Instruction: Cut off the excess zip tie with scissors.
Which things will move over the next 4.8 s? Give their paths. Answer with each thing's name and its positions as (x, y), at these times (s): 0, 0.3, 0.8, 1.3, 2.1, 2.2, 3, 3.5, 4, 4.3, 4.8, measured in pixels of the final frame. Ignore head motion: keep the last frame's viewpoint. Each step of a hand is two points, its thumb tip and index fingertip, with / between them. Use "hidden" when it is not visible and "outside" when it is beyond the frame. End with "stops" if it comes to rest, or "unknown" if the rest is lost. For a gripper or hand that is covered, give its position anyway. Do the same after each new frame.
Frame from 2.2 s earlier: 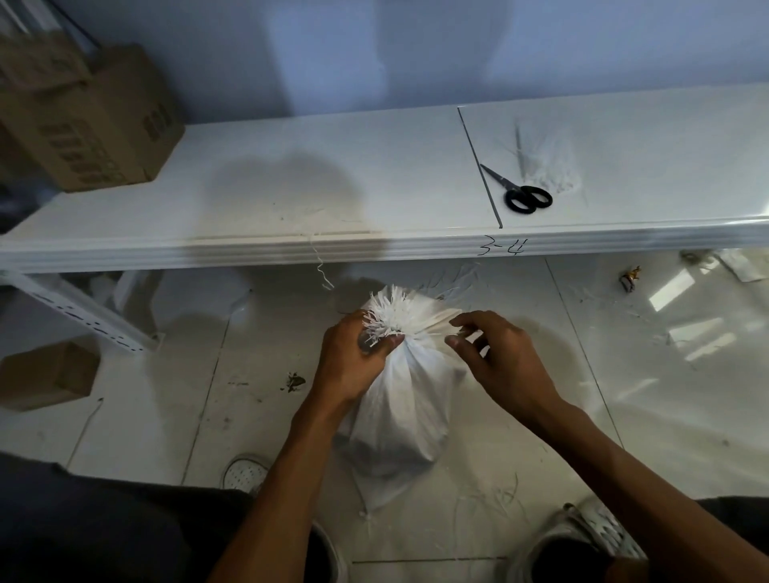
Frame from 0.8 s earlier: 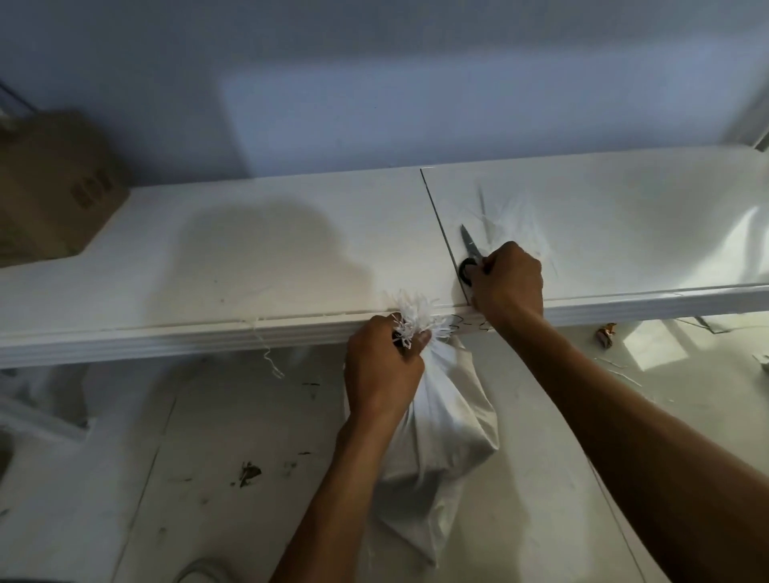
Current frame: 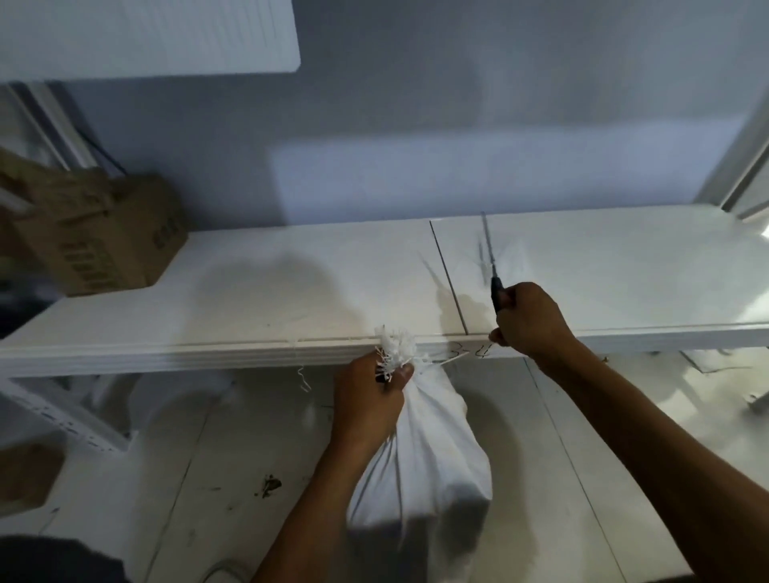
white woven bag: (423, 469) (422, 466) (317, 415) (334, 430) (356, 453) (354, 456) (348, 450) (342, 455) (332, 459) (306, 467) (286, 474)
black-handled scissors: (495, 279) (547, 258) (369, 348) (388, 352) (393, 339) (390, 339) (388, 341) (386, 350) (431, 347) (476, 339) (453, 314)
left hand: (406, 362)/(404, 367) (386, 318)/(383, 334) (307, 241)/(311, 270) (322, 248)/(335, 277) (352, 262)/(361, 292) (350, 263)/(360, 292) (347, 258)/(352, 297) (341, 272)/(350, 295) (320, 276)/(334, 296) (281, 281)/(303, 300) (263, 301)/(280, 319)
right hand: (503, 314)/(498, 318) (542, 289)/(519, 305) (325, 372)/(406, 425) (362, 382)/(427, 431) (363, 364)/(407, 414) (363, 365)/(412, 419) (359, 382)/(412, 420) (357, 391)/(406, 424) (418, 376)/(418, 435) (450, 379)/(472, 401) (471, 352)/(471, 357)

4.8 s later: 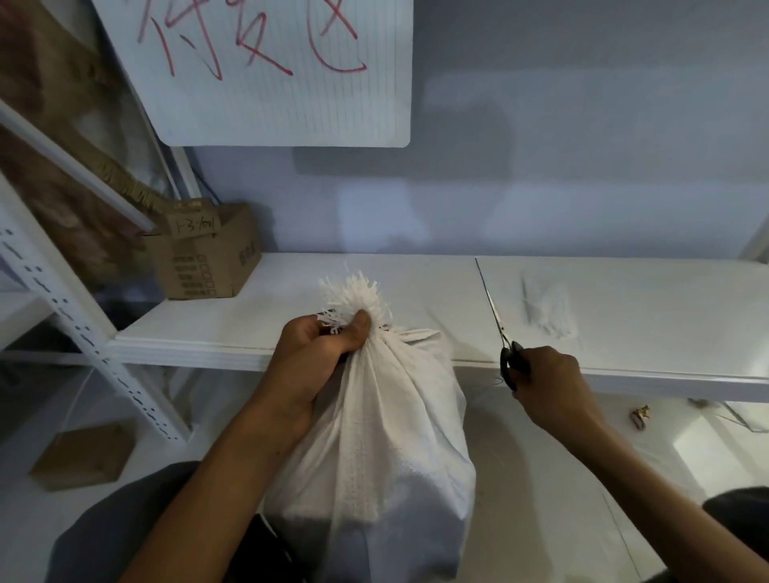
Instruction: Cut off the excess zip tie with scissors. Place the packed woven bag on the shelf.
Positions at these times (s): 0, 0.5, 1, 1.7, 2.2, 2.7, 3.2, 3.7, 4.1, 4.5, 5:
white woven bag: (379, 451) (384, 434) (382, 440) (392, 443) (436, 435) (441, 380) (419, 380) (375, 350) (358, 303) (323, 271) (309, 252)
black-handled scissors: (505, 343) (482, 342) (469, 338) (473, 332) stops
left hand: (369, 315)/(378, 330) (379, 314)/(382, 331) (377, 308)/(377, 327) (392, 315)/(384, 334) (418, 248)/(409, 276) (399, 229)/(403, 234) (393, 232)/(357, 228) (263, 282)/(274, 287) (244, 257)/(241, 257) (224, 235)/(222, 222) (248, 218)/(237, 215)
right hand: (519, 377)/(520, 381) (485, 351)/(488, 362) (475, 353)/(465, 348) (462, 407)/(451, 383) (460, 506)/(501, 398) (411, 488)/(510, 349) (426, 451)/(484, 339) (419, 397)/(452, 292) (408, 325)/(485, 217) (372, 279)/(411, 220) (351, 244)/(381, 206)

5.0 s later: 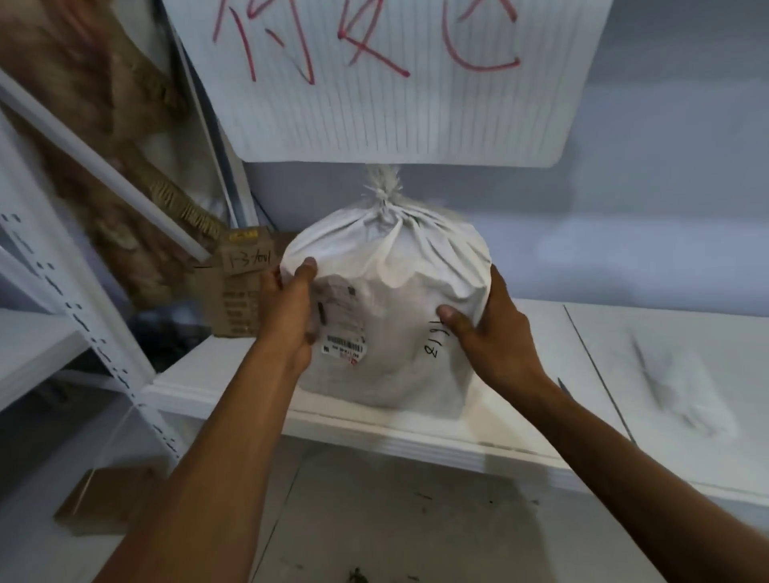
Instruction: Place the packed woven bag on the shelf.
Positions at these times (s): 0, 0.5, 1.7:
white woven bag: (384, 307) (388, 294) (397, 285)
left hand: (314, 261)/(300, 255) (308, 242)/(315, 248) (313, 264)/(325, 273)
right hand: (442, 302)/(481, 253) (437, 287)/(462, 280) (449, 305)/(483, 279)

